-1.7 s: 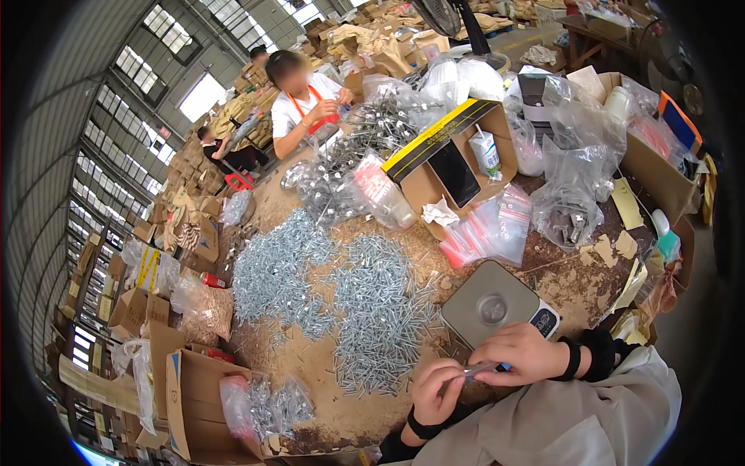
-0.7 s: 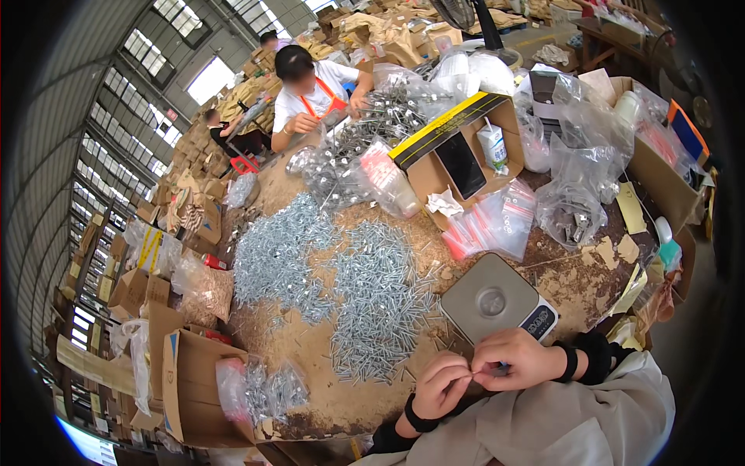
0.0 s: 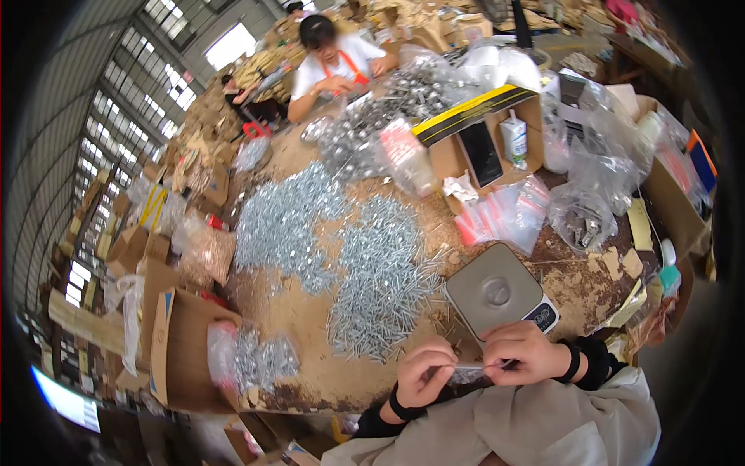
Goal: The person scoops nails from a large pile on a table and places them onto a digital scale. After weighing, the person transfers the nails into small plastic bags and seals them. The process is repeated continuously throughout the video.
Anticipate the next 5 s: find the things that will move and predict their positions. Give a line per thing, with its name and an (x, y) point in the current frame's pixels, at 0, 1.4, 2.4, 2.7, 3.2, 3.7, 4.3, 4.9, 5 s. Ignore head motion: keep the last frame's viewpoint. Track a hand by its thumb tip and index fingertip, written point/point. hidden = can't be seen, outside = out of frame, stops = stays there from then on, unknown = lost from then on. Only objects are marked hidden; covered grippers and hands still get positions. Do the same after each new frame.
small clear plastic cup: (496, 292) (496, 292) (496, 292) (498, 292) (475, 294) (410, 307) (491, 294) stops
handful of silver nails: hidden hidden hidden (397, 298) (404, 302) (405, 304) (490, 296) stops
left hand: (452, 367)/(452, 364) (412, 314)/(390, 290) (408, 316)/(402, 304) (407, 315)/(403, 304) (408, 307)/(403, 295) (414, 307)/(406, 296) (395, 292)/(383, 296) (399, 315)/(389, 304) (400, 318)/(391, 308)
right hand: (483, 372)/(493, 366) (500, 348)/(501, 338) (520, 299)/(514, 283) (509, 307)/(500, 273) (484, 314)/(463, 277) (414, 324)/(404, 292) (494, 315)/(481, 281) (586, 238)/(587, 225) (584, 239)/(586, 228)

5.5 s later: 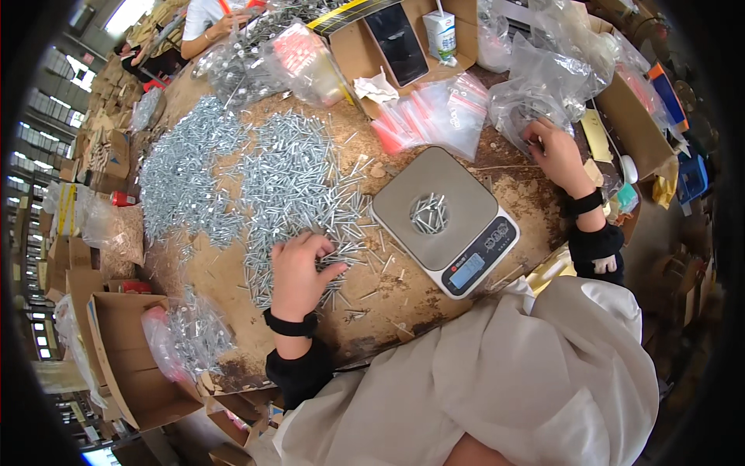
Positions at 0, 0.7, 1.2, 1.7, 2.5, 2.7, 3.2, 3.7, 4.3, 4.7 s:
few small metal plates: hidden (532, 141) (530, 146) (538, 138) (479, 175) (486, 184) (438, 207) (426, 218) stops
left hand: (340, 266)/(327, 255) (383, 214)/(372, 213) (341, 211)/(334, 209) (327, 220)/(323, 220) (366, 224)/(362, 213) (418, 207)/(415, 188) (421, 204)/(419, 193) (293, 213)/(288, 214) (233, 230)/(212, 221) (261, 223)/(236, 211)
right hand: (534, 145)/(530, 136) (533, 146)/(529, 135) (527, 152)/(524, 140) (540, 138)/(532, 132) (488, 173)/(478, 171) (494, 178)/(485, 173) (453, 203)/(444, 198) (440, 211)/(414, 191) (496, 122)/(482, 105) (478, 145)/(465, 124)

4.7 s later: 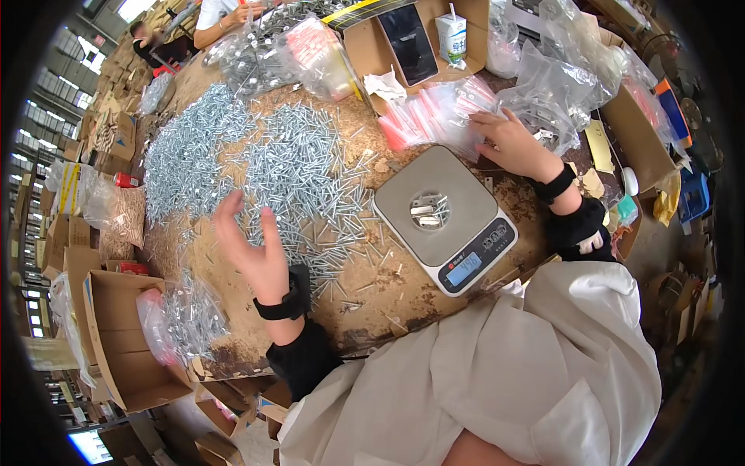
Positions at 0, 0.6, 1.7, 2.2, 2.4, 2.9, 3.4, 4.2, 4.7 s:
small clear plastic cup: (430, 211) (430, 211) (430, 211) (430, 211) (430, 211) (430, 211) (430, 211) (410, 303) (413, 296)
handful of silver nails: (430, 212) (430, 212) (430, 212) (430, 212) (430, 212) (430, 212) (430, 212) (396, 302) (405, 301)
few small metal plates: (426, 214) (426, 214) (426, 214) (426, 214) (426, 214) (426, 214) (426, 214) (398, 303) hidden
small clear zip bag: (475, 126) (415, 288) (462, 349) (431, 374) (434, 371) (458, 361) (387, 321) (401, 308) (408, 304)
left hand: (265, 208)/(242, 194) (390, 272)/(384, 255) (456, 346)/(457, 330) (412, 366)/(415, 373) (427, 369)/(423, 368) (468, 352)/(485, 310) (412, 315)/(396, 290) (438, 310)/(424, 273) (438, 311)/(424, 272)
right hand: (484, 147)/(472, 126) (473, 325)/(412, 279) (465, 350)/(438, 358) (441, 375)/(421, 387) (444, 381)/(446, 380) (466, 373)/(472, 354) (470, 239)/(440, 166) (429, 317)/(358, 269) (414, 319)/(377, 249)

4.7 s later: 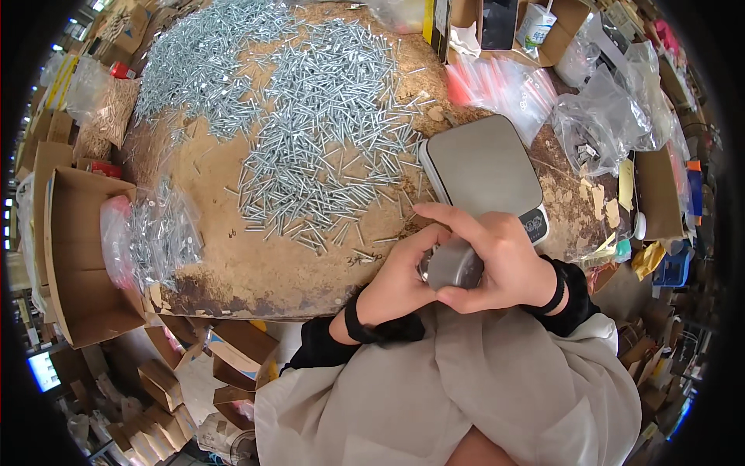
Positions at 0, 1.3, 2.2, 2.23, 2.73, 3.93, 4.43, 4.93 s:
small clear plastic cup: (453, 266) (487, 182) stops
small clear zip bag: (428, 271) (422, 288) (464, 320) (464, 319) (460, 316) (152, 285) hidden hidden
left hand: (460, 287)/(454, 241) (405, 295)/(405, 273) (446, 328)/(448, 321) (445, 328)/(447, 321) (437, 327)/(439, 322) (129, 290)/(144, 271) (299, 215)/(289, 158) (331, 202)/(336, 173)
right hand: (444, 291)/(427, 201) (453, 291)/(461, 281) (462, 326)/(476, 318) (462, 327)/(476, 320) (456, 325)/(468, 317) (503, 303)/(523, 294) (535, 271)/(540, 267) (528, 276)/(533, 270)

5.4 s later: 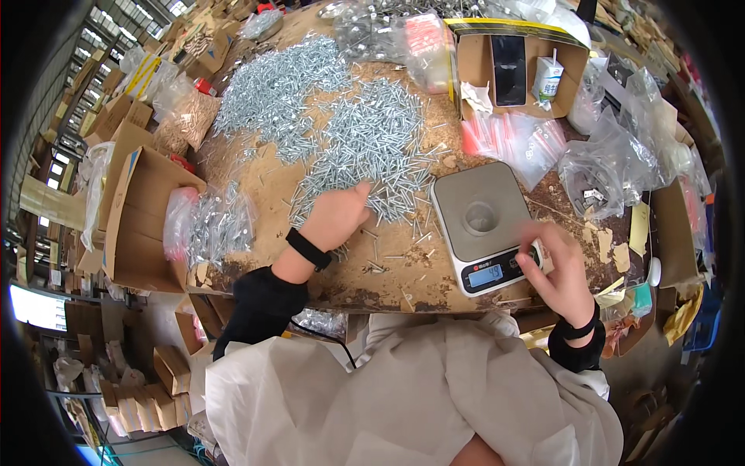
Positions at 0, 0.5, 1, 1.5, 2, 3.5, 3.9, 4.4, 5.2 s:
small clear plastic cup: (481, 217) (463, 211) (399, 180) (404, 193) (474, 207) (479, 214) stops
handful of silver nails: (365, 196) (394, 168) (381, 176) (393, 193) (471, 207) (478, 215) stops
left hand: (363, 210)/(361, 194) (398, 179)/(402, 164) (391, 187)/(394, 162) (397, 204)/(398, 148) (372, 166)/(371, 141) (357, 158)/(358, 152) (365, 164)/(367, 159) (356, 166)/(358, 160) (349, 169)/(351, 164)
right hand: (521, 262)/(525, 235) (456, 232)/(449, 183) (390, 207)/(386, 141) (396, 222)/(388, 179) (474, 232)/(468, 193) (482, 197)/(480, 185) (471, 205)/(477, 198) (473, 154)/(480, 141) (578, 180)/(600, 156)

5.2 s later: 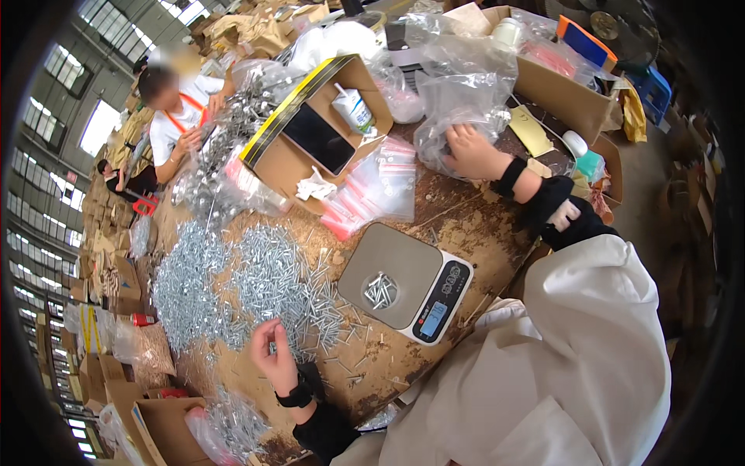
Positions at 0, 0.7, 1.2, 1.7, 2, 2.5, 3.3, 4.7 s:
large clear plastic bag: (461, 122) (450, 114) (440, 135) (445, 132) (447, 108) (443, 95) (448, 202) hidden
heap of small metal plates: (469, 156) (469, 156) (450, 169) (451, 165) (450, 156) (454, 169) stops
left hand: (278, 327)/(276, 323) (282, 323)/(280, 319) (288, 325)/(288, 319) (288, 325)/(288, 320) (293, 325)/(293, 319) (295, 325)/(296, 319) (307, 339)/(295, 323) (351, 407)/(313, 407)
right hand: (448, 158)/(446, 120) (428, 86)/(433, 77) (452, 110)/(452, 98) (431, 117)/(434, 111) (447, 98)/(442, 93) (472, 101)/(471, 98) (523, 145)/(489, 132) (461, 283)/(448, 275)

